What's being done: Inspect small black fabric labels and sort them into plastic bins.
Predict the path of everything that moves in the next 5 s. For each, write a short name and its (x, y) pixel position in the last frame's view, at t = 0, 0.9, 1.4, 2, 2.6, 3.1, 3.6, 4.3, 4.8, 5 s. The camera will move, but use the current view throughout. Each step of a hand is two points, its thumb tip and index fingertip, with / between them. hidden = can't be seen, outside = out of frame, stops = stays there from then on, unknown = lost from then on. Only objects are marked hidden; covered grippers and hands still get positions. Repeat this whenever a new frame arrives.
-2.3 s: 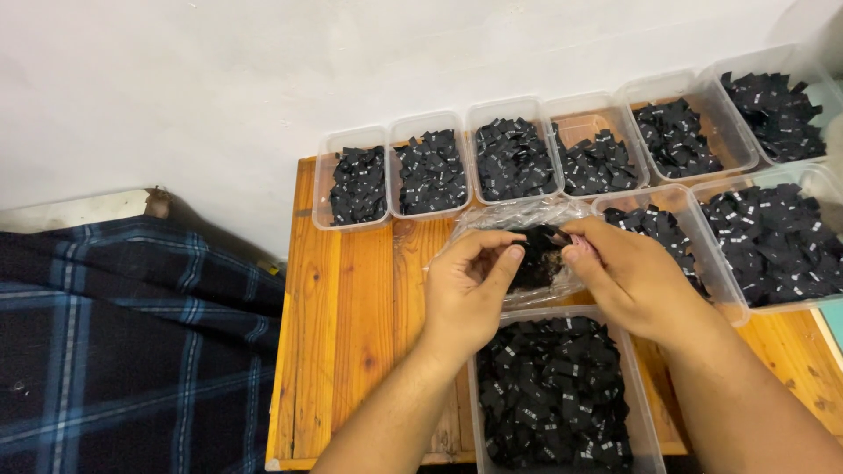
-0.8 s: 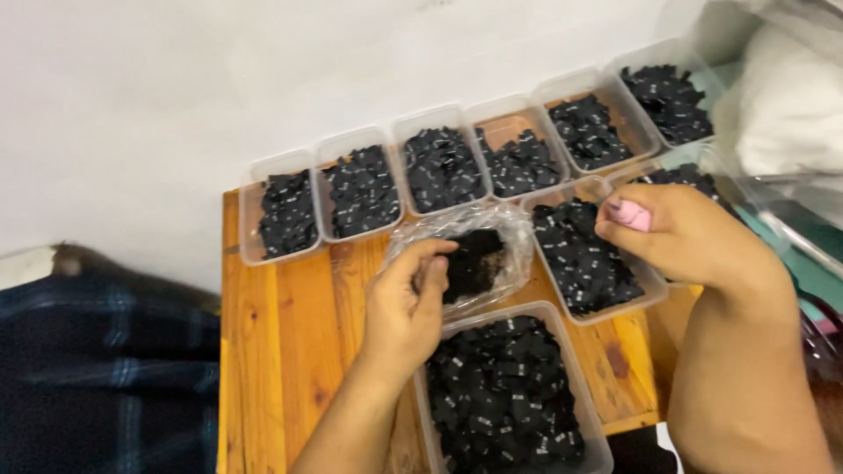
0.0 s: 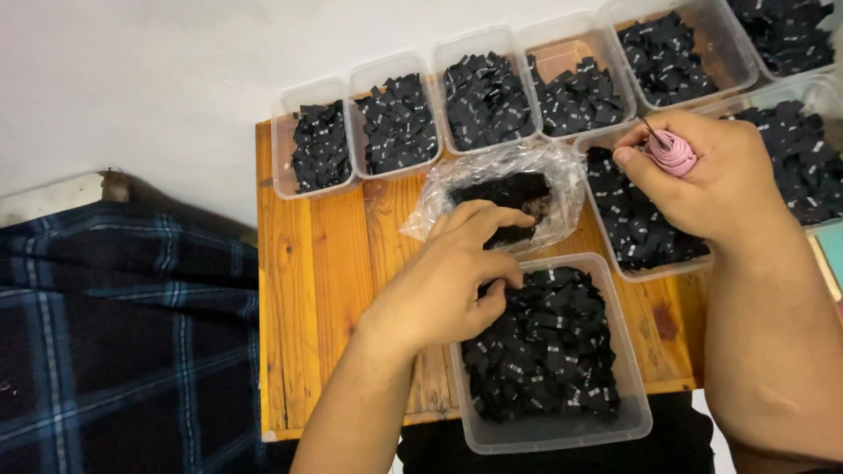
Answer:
pink-handled thread snips: (666, 147) (657, 161) (590, 209) (579, 211) (571, 212) (575, 209) (562, 217) (547, 223) (540, 226) (539, 226)
small black fabric label: hidden hidden (509, 270) (503, 220) (519, 227) (522, 221) (512, 220) stops
left hand: (500, 285)/(512, 295) (504, 316)/(488, 318) (507, 271)/(479, 275) (502, 227)/(492, 217) (523, 234)/(514, 220) (520, 226)/(517, 213) (501, 220)/(506, 210) (498, 216)/(503, 212) stops
right hand: (624, 152)/(624, 150) (610, 165)/(613, 158) (551, 223)/(548, 214) (539, 228)/(537, 223) (530, 224)/(527, 220) (534, 221)/(531, 218) (540, 231)/(530, 213) (537, 227)/(520, 222) (528, 225)/(534, 232) (528, 222)/(537, 234)

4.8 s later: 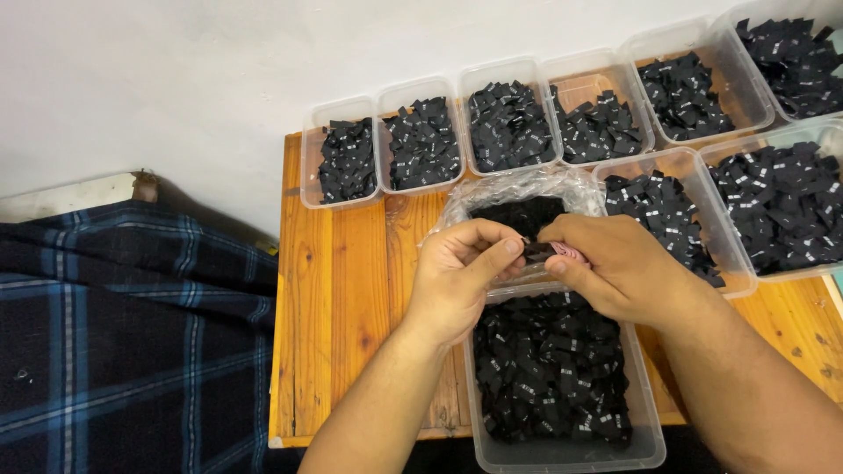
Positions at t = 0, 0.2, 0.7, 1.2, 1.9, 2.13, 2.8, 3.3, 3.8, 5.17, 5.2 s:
pink-handled thread snips: (557, 252) (556, 251) (557, 251) (565, 235) (561, 240) (559, 242) (552, 242) (551, 242) (573, 231) (600, 232) (601, 232)
small black fabric label: (527, 244) (526, 244) (524, 243) (517, 230) (530, 243) (529, 243) (528, 242) (528, 243) (508, 227) (546, 246) (546, 249)
left hand: (516, 241)/(519, 238) (515, 240)/(519, 239) (514, 239)/(518, 238) (507, 229)/(507, 223) (524, 243)/(528, 238) (522, 244)/(526, 240) (522, 242)/(523, 241) (522, 243)/(525, 241) (498, 234)/(500, 222) (519, 257)/(520, 224) (520, 257)/(521, 224)
right hand: (546, 249)/(551, 257) (546, 247)/(554, 259) (546, 247)/(553, 257) (556, 238)/(551, 231) (547, 243)/(547, 235) (546, 245)/(546, 239) (545, 246)/(542, 244) (545, 242)/(551, 254) (557, 242)/(567, 220) (561, 254)/(559, 233) (560, 253)/(558, 235)

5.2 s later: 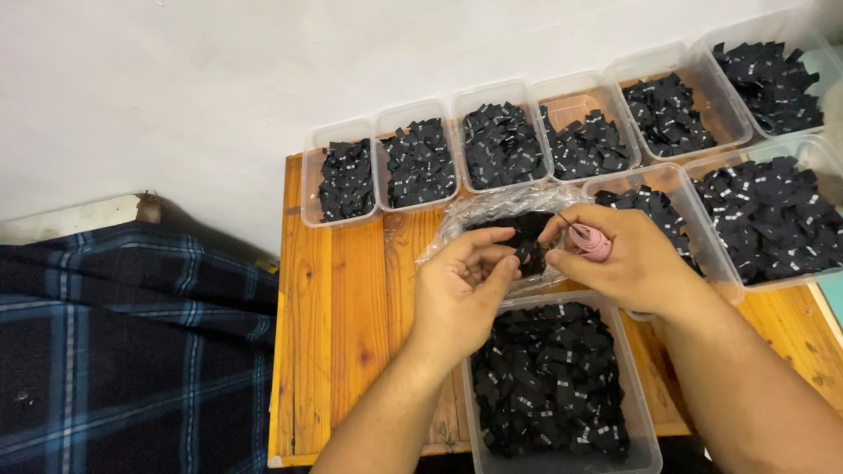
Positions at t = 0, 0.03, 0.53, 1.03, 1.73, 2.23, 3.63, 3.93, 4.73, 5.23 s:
pink-handled thread snips: (586, 240) (587, 239) (619, 224) (683, 207) (789, 175) (739, 190) (598, 255) (592, 249) (598, 238) (588, 240)
small black fabric label: (536, 254) (536, 257) (567, 248) (647, 233) (734, 195) hidden hidden hidden hidden hidden
left hand: (510, 264)/(510, 233) (511, 264)/(511, 233) (514, 267)/(512, 249) (540, 315)/(544, 299) (524, 312)/(530, 309) (516, 314)/(526, 318) (525, 292)/(520, 288) (522, 286)/(530, 276) (523, 278)/(527, 266) (532, 275)/(542, 266)
right hand: (550, 261)/(548, 241) (549, 260)/(547, 243) (578, 240)/(588, 252) (653, 227)/(672, 245) (744, 188)/(758, 205) (712, 200)/(735, 212) (552, 282)/(547, 277) (547, 267)/(555, 275) (555, 250)/(553, 252) (547, 262)/(546, 266)

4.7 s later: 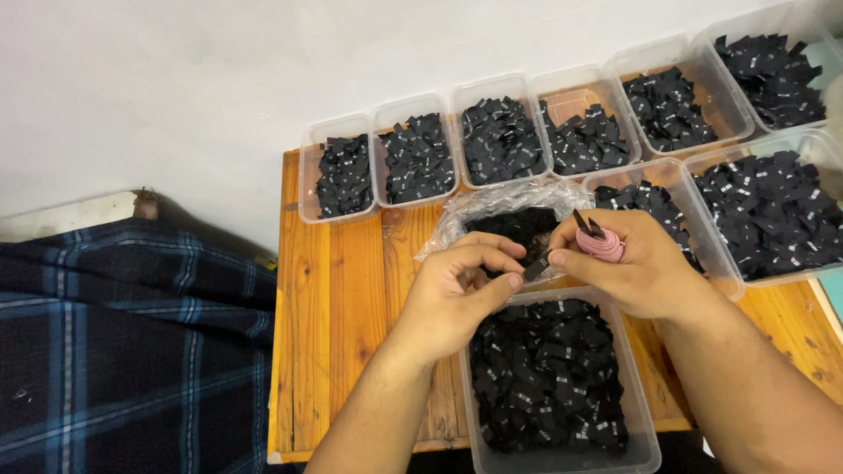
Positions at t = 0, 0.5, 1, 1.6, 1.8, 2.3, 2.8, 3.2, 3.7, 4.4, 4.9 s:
pink-handled thread snips: (597, 241) (587, 242) (554, 246) (548, 254) (546, 255) (542, 259) (542, 261) (543, 261) (554, 248) (570, 237) (595, 246)
small black fabric label: (536, 269) (539, 280) (517, 255) (516, 254) (514, 257) (510, 257) (513, 259) (514, 259) (505, 247) (509, 252) (538, 265)
left hand: (520, 281)/(524, 268) (529, 279)/(539, 270) (511, 261)/(513, 247) (511, 257)/(512, 250) (508, 258)/(507, 252) (505, 257)/(505, 255) (508, 260)/(509, 257) (510, 260)/(510, 257) (498, 250)/(502, 243) (499, 256)/(502, 251) (524, 279)/(534, 272)
right hand: (552, 253)/(550, 254) (545, 264)/(543, 269) (557, 243)/(535, 231) (546, 255)/(542, 255) (543, 255)/(540, 256) (539, 261)/(538, 258) (537, 260)/(538, 258) (537, 260)/(541, 262) (547, 257)/(549, 243) (557, 250)/(541, 189) (550, 260)/(547, 255)

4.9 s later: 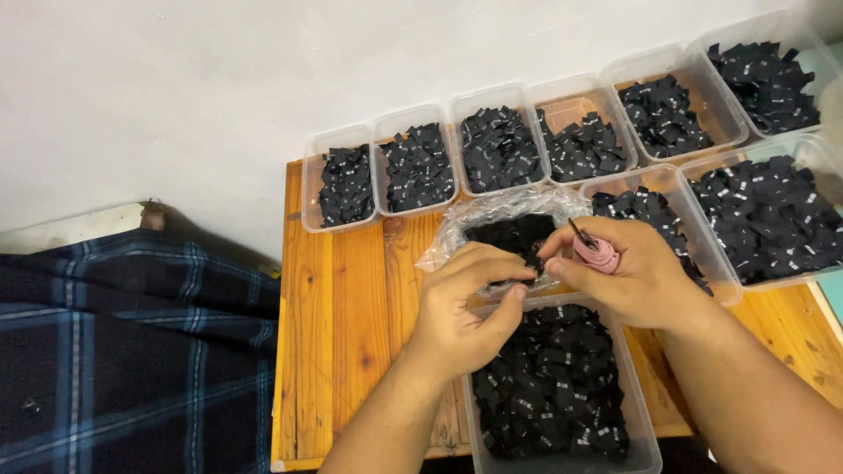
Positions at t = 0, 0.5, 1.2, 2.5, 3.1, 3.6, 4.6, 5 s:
pink-handled thread snips: (593, 249) (608, 230) (804, 122) (589, 220) (560, 257) (581, 237) (574, 248) (579, 243)
small black fabric label: (536, 267) (556, 248) (736, 132) hidden hidden hidden hidden hidden
left hand: (523, 282)/(532, 275) (516, 274)/(515, 277) (549, 323)/(544, 327) (528, 307)/(496, 313) (502, 309)/(502, 320) (516, 304)/(519, 306) (527, 264)/(525, 243) (519, 268)/(522, 254)
right hand: (549, 263)/(545, 258) (565, 241)/(564, 238) (756, 129)/(752, 145) (560, 234)/(536, 210) (546, 270)/(516, 241) (549, 243)/(530, 232) (538, 261)/(535, 260) (540, 255)/(536, 252)

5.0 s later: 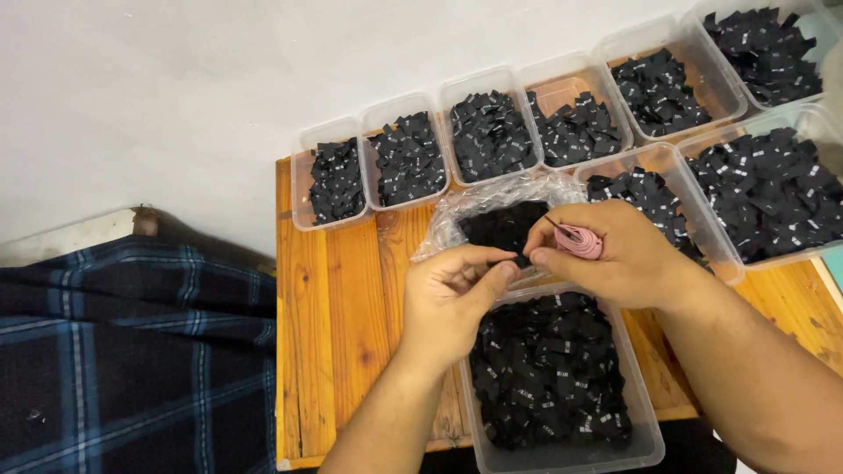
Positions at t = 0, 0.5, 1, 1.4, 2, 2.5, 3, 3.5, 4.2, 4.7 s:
pink-handled thread snips: (574, 240) (572, 241) (566, 239) (539, 252) (531, 258) stops
small black fabric label: (522, 262) (522, 259) (518, 256) (502, 251) (502, 256) (502, 256) (503, 256) (498, 249) (508, 255) (508, 255)
left hand: (512, 267)/(515, 253) (517, 266)/(516, 251) (512, 259)/(512, 247) (490, 254)/(493, 243) (492, 258)/(497, 250) (494, 259)/(498, 252) (493, 258)/(498, 252) (489, 253)/(490, 244) (500, 261)/(499, 252) (501, 258)/(501, 249)
right hand: (534, 254)/(530, 251) (532, 259)/(529, 253) (528, 254)/(526, 250) (526, 255)/(518, 249) (515, 267)/(521, 256) (512, 265)/(527, 262) (516, 261)/(525, 261) (519, 251)/(522, 255) stops

